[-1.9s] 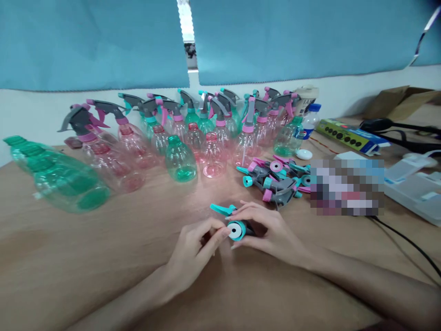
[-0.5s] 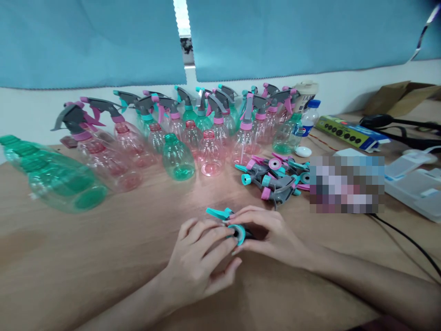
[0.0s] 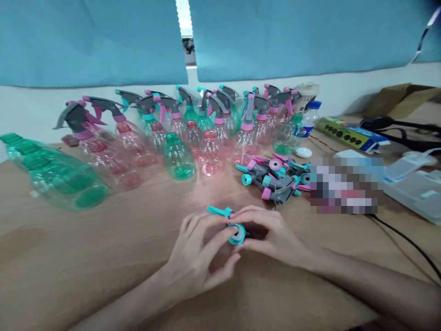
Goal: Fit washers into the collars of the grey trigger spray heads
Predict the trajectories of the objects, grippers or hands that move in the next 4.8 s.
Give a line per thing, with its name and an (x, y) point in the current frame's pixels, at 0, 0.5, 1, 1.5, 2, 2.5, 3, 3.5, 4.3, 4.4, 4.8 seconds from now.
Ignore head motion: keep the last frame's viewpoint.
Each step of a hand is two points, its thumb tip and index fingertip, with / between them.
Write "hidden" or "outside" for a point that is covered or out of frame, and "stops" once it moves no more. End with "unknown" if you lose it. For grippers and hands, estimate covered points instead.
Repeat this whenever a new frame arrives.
grey spray head with teal collar: (234, 228) (235, 229) (235, 228) (235, 228) (235, 230) (238, 227) (178, 203) (170, 205) stops
grey spray head with pink collar: (280, 191) (280, 191) (280, 191) (280, 191) (280, 191) (280, 191) (280, 191) (280, 191) (282, 199) (271, 201) (218, 211)
left hand: (231, 250)/(239, 233) (229, 248)/(238, 240) (231, 245)/(234, 234) (232, 246)/(235, 231) (230, 244)/(222, 237) (230, 238)/(227, 222) (176, 216)/(171, 207) (212, 200)/(214, 196) (265, 204)/(264, 197) unknown
right hand: (235, 248)/(228, 225) (236, 250)/(228, 227) (236, 246)/(227, 223) (235, 248)/(228, 226) (234, 250)/(229, 228) (234, 253)/(231, 227) (236, 246)/(235, 219) (235, 243)/(242, 242) (253, 237)/(260, 245) (260, 224)/(262, 234) (251, 192)/(251, 176)

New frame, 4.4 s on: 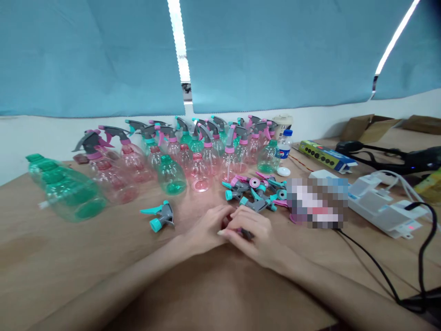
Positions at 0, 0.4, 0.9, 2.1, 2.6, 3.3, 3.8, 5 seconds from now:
grey spray head with pink collar: (246, 215) (198, 222) (198, 224) (201, 228) (204, 230) (208, 228) (209, 228) (207, 232)
white washer: hidden hidden hidden (202, 230) (207, 234) (210, 233) (210, 233) (209, 236)
grey spray head with teal collar: hidden (245, 207) (248, 212) (253, 221) stops
right hand: (224, 232)/(229, 241) (229, 207)/(231, 193) (232, 195)/(242, 187) (206, 243)/(202, 224) (207, 244)/(203, 228) (206, 244)/(206, 230) (209, 244)/(206, 227) (210, 244)/(204, 230)

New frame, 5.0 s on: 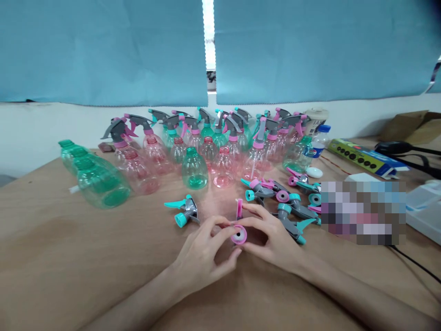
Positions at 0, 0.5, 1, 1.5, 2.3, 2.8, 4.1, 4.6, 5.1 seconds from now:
grey spray head with pink collar: (238, 230) (239, 228) (236, 230) (236, 233) (241, 226) (245, 218) (238, 237) (241, 235) (241, 235)
white washer: (238, 234) (239, 234) (235, 236) (235, 238) (234, 241) (225, 221) (238, 242) (242, 240) (242, 240)
left hand: (234, 249)/(241, 232) (235, 247)/(241, 233) (236, 244)/(237, 236) (232, 244)/(234, 245) (224, 237)/(231, 241) (223, 219)/(225, 225) (234, 237)/(229, 239) (240, 265)/(244, 249) (241, 269)/(246, 250)
right hand: (240, 243)/(233, 227) (240, 243)/(231, 226) (238, 243)/(232, 230) (236, 251)/(230, 236) (241, 239)/(238, 225) (243, 233)/(241, 219) (237, 256)/(234, 236) (240, 253)/(236, 235) (241, 250)/(235, 233)

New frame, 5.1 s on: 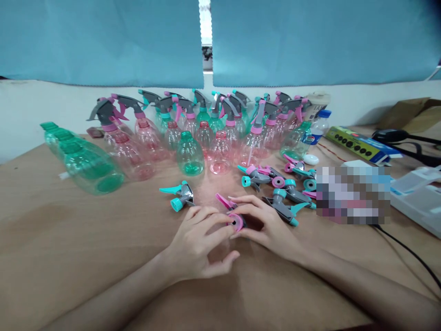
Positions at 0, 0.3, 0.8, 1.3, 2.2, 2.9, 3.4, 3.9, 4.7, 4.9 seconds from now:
grey spray head with pink collar: (236, 219) (236, 217) (236, 218) (234, 219) (235, 222) (233, 229) (199, 237) (180, 227) (156, 213) (156, 213)
white washer: (236, 222) (236, 220) hidden hidden (236, 227) (233, 234) hidden hidden hidden hidden
left hand: (234, 249)/(240, 231) (234, 243)/(236, 230) (241, 254)/(243, 232) (236, 248)/(240, 238) (234, 244)/(240, 231) (234, 237)/(229, 232) (200, 246)/(203, 230) unknown
right hand: (235, 232)/(229, 216) (234, 234)/(230, 216) (236, 230)/(231, 218) (235, 236)/(228, 222) (235, 236)/(229, 221) (234, 242)/(229, 227) (237, 248)/(233, 219) (238, 236)/(237, 222) (235, 238)/(236, 230) (237, 230)/(239, 225)

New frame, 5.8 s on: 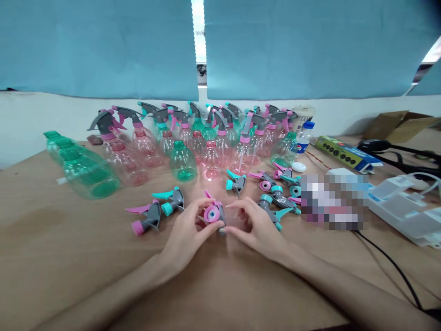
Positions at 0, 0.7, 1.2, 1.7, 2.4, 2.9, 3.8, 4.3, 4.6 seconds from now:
grey spray head with pink collar: (214, 212) (227, 224) (227, 224) (226, 224) (226, 229) (226, 226) (229, 219) stops
white washer: (212, 214) (227, 228) (225, 227) (223, 229) hidden hidden (211, 218) stops
left hand: (220, 220)/(216, 204) (220, 230)/(225, 225) (213, 230)/(226, 227) (214, 229)/(226, 228) (216, 234)/(223, 236) (222, 232)/(222, 233) (213, 223)/(215, 221) (209, 218)/(213, 207) (210, 215)/(213, 220)
right hand: (226, 227)/(228, 210) (224, 237)/(224, 224) (223, 235)/(221, 222) (223, 233)/(221, 224) (222, 240)/(221, 231) (221, 241)/(222, 229) (225, 232)/(226, 219) stops

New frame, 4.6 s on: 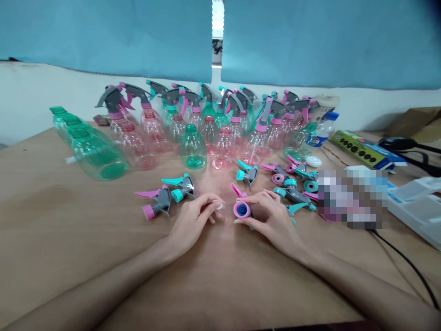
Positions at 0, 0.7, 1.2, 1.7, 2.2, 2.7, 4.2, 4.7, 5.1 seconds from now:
grey spray head with pink collar: (242, 208) (241, 211) (241, 209) (236, 217) (238, 214) (238, 215) (239, 213) stops
white washer: (220, 206) (227, 216) (223, 209) (237, 220) (239, 218) stops
left hand: (222, 204)/(225, 209) (222, 217)/(233, 218) (224, 212)/(226, 211) (234, 218)/(229, 215) (236, 243)/(242, 228) (237, 247)/(244, 226) (234, 233)/(241, 225) (236, 229)/(240, 215) (235, 230)/(241, 223)
right hand: (239, 219)/(240, 205) (239, 223)/(239, 209) (237, 223)/(239, 209) (233, 230)/(233, 215) (235, 228)/(236, 213) (235, 229)/(235, 214) (239, 224)/(237, 213) stops

